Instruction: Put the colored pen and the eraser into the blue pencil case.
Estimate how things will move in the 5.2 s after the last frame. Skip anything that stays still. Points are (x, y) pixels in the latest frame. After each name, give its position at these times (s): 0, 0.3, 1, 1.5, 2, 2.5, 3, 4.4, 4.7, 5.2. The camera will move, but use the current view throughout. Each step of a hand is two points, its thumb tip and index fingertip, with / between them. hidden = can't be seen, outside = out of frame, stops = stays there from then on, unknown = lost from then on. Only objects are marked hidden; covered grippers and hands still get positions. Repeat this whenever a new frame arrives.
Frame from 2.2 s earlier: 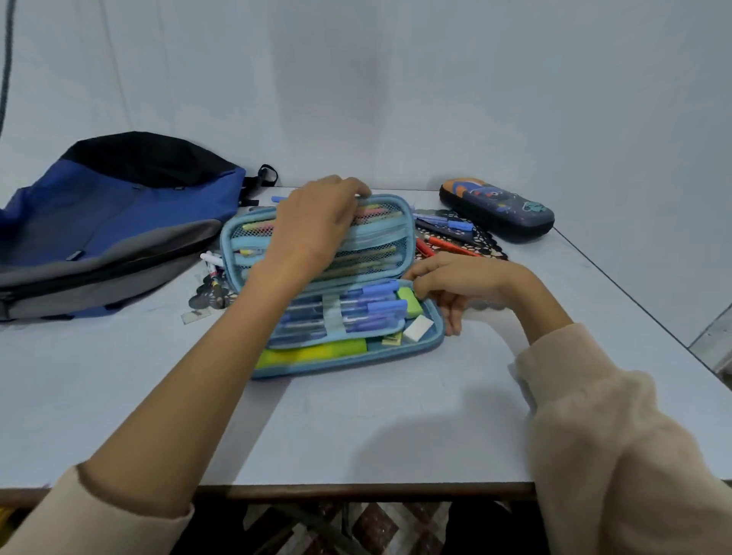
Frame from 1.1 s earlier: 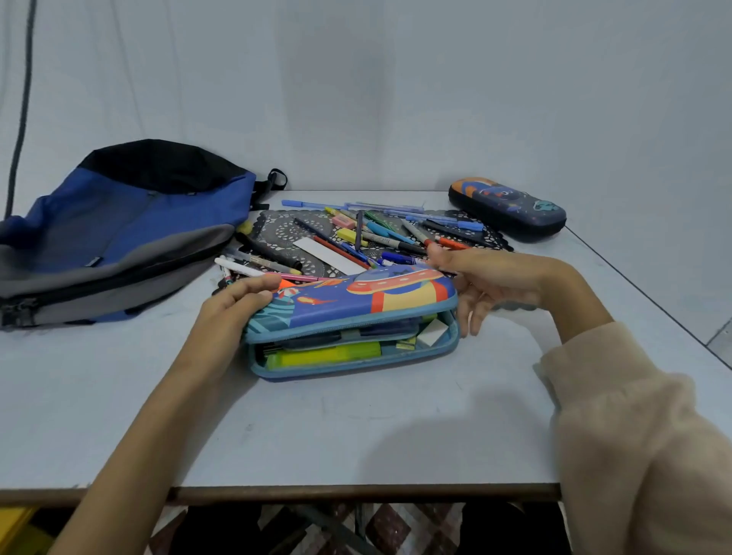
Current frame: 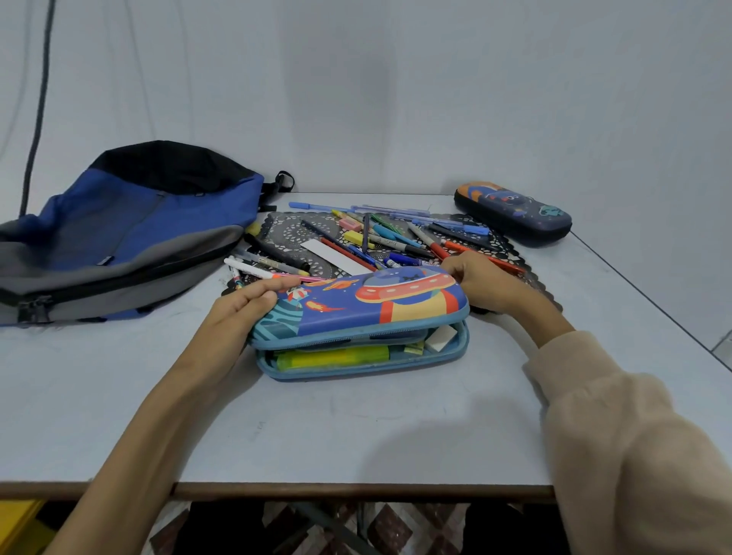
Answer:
blue space-themed pencil case: (360, 320) (373, 336) (371, 334) (367, 338) (364, 338) (361, 341) (363, 343) (369, 334) (375, 334) (376, 333)
left hand: (275, 299)/(302, 284) (283, 307)/(312, 295) (283, 307)/(313, 295) (275, 324)/(298, 311) (279, 316)/(290, 302) (247, 340)/(257, 333) (269, 385)/(269, 381) (271, 375)/(286, 380) (364, 277)/(362, 281) (440, 300)/(424, 302)
right hand: (430, 297)/(423, 291) (432, 306)/(425, 302) (421, 251)/(421, 254) (321, 300)/(311, 285) (319, 302)/(315, 292) (313, 319)/(314, 291) (313, 322)/(316, 290) (319, 383)/(324, 383) (320, 381)/(330, 389) (331, 374)/(350, 386)

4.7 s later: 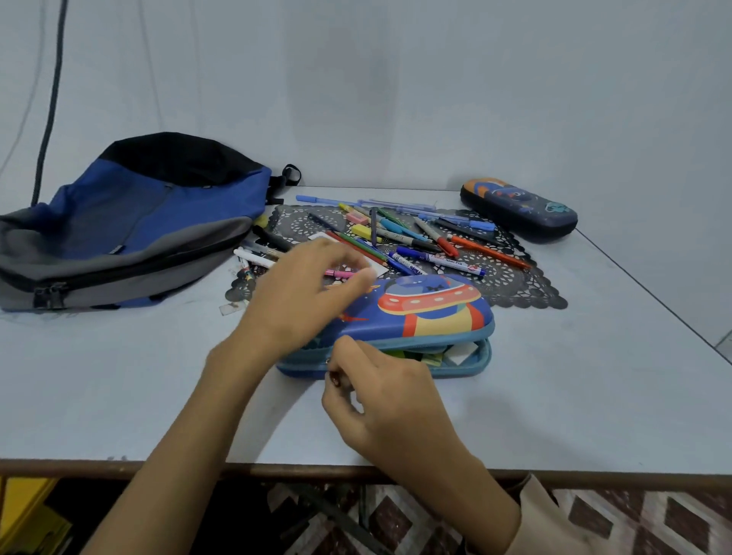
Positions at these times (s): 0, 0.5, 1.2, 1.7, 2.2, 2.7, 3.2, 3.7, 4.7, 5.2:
blue space-themed pencil case: (387, 323) (386, 322) (388, 327) (389, 327) (389, 328) (390, 328) (371, 344) (419, 360) outside (707, 354)
left hand: (376, 267)/(373, 271) (449, 291)/(432, 294) (447, 290)/(438, 291) (450, 293)/(442, 299) (447, 292)/(440, 301) (451, 291)/(442, 297) (397, 284)/(405, 292) (396, 301)/(403, 281) outside/(640, 275) (719, 285)/(609, 248)
right hand: (333, 367)/(342, 375) (343, 361)/(361, 373) (454, 361)/(463, 366) (507, 338)/(509, 342) (497, 299)/(486, 298) (456, 284)/(441, 280) (437, 292)/(476, 270) (433, 294)/(410, 290) outside/(693, 299) outside/(686, 279)

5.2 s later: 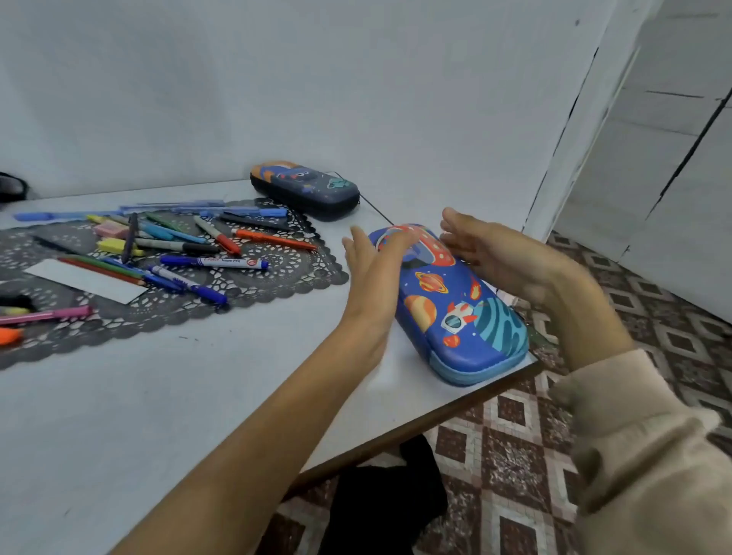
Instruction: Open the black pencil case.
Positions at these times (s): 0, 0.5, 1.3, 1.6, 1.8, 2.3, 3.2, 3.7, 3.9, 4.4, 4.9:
black dinosaur pencil case: (304, 189) (304, 189) (313, 186) (303, 169) (277, 149) (133, 251) (103, 369) (110, 368) (112, 370) (123, 378) (91, 422)
left hand: (421, 237)/(363, 216) (306, 163)/(306, 172) (317, 185)/(283, 170) (300, 162)/(267, 151) (256, 145)/(218, 129) (6, 244)/(29, 208) (13, 353)/(18, 329) outside outside outside (27, 374)/(29, 362)
right hand: (444, 210)/(426, 233) (333, 121)/(340, 146) (327, 191)/(343, 195) (309, 161)/(329, 180) (293, 101)/(310, 148) (207, 193)/(226, 216) (55, 430)/(39, 310) (47, 443)/(40, 322) (47, 445)/(54, 313) (83, 469)/(30, 337) (121, 483)/outside

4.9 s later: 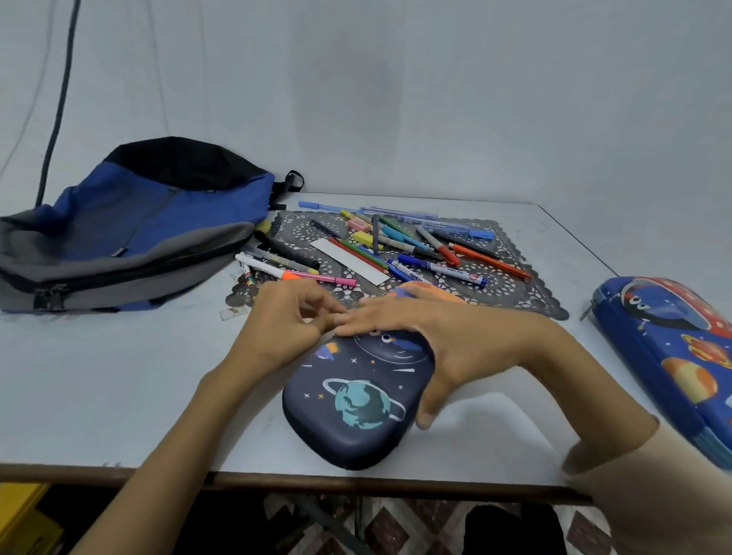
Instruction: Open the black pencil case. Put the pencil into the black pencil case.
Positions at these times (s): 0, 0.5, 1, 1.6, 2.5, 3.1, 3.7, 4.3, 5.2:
black dinosaur pencil case: (375, 368) (385, 368) (411, 349) (427, 357) (425, 365) (405, 353) (418, 390) (409, 373) (381, 370)
left hand: (333, 319)/(345, 312) (337, 329)/(340, 326) (359, 348)/(355, 345) (307, 330)/(313, 320) (349, 302)/(362, 276) (334, 277)/(337, 285) (323, 389)/(257, 387) (314, 365)/(262, 371) (259, 348)/(267, 308)
right hand: (407, 424)/(334, 327) (376, 324)/(421, 321) (351, 375)/(415, 317) (427, 412)/(397, 315) (447, 418)/(391, 329) (482, 356)/(488, 334) (426, 306)/(437, 290) (425, 299)/(437, 283) (367, 246)/(363, 250)

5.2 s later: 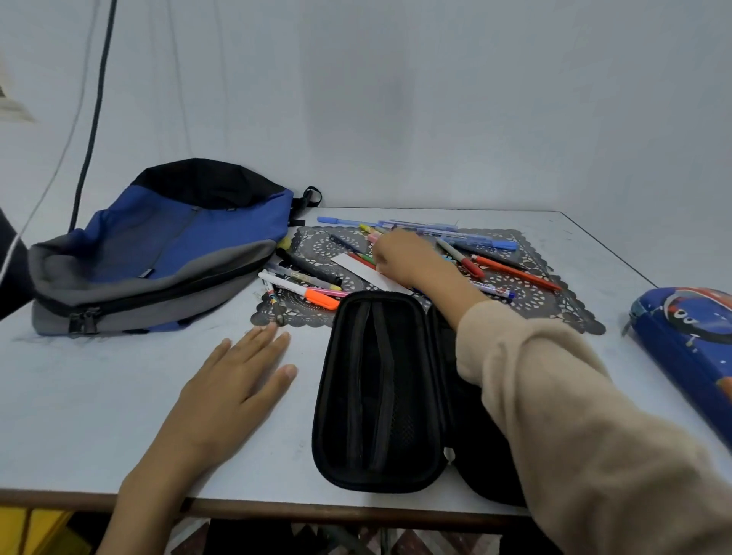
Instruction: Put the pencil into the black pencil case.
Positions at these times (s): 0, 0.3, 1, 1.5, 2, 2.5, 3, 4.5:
bunch of colored pencils and pens: (366, 261) (390, 264) (396, 266) (395, 262) (367, 265) (388, 241) (381, 233) (445, 246)
right hand: (390, 261)/(385, 264) (390, 246)/(397, 253) (385, 259)/(385, 254) (369, 246)/(378, 242) (357, 286)/(364, 275) (391, 246)/(386, 248) (364, 232)/(370, 236) (443, 246)/(442, 245)

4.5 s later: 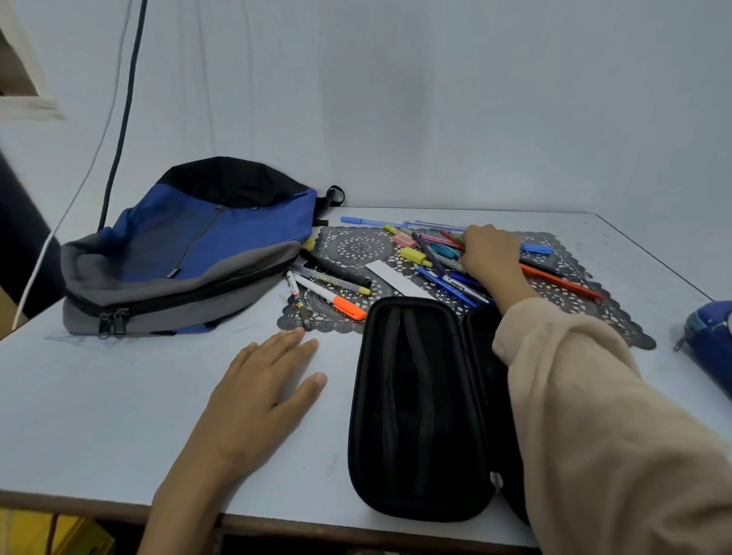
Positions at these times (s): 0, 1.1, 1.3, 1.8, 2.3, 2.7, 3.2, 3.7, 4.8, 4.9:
bunch of colored pencils and pens: (480, 251) (498, 240) (492, 241) (502, 243) (511, 236) (496, 214) (419, 171) (400, 255) (436, 273) (432, 286)
left hand: (318, 376)/(320, 332) (317, 378)/(321, 333) (317, 377)/(319, 332) (318, 376)/(320, 332) (319, 377)/(321, 333) (318, 377)/(322, 334) (332, 277)/(363, 262) (377, 294)/(399, 276) (399, 355)/(393, 335) (410, 383)/(395, 357)
right hand: (473, 250)/(472, 248) (498, 238)/(496, 241) (482, 241)/(484, 239) (496, 249)/(497, 248) (491, 232)/(502, 245) (467, 202)/(477, 219) (364, 149)/(412, 185) (345, 255)/(352, 263) (392, 223)/(418, 234) (391, 235)/(407, 243)

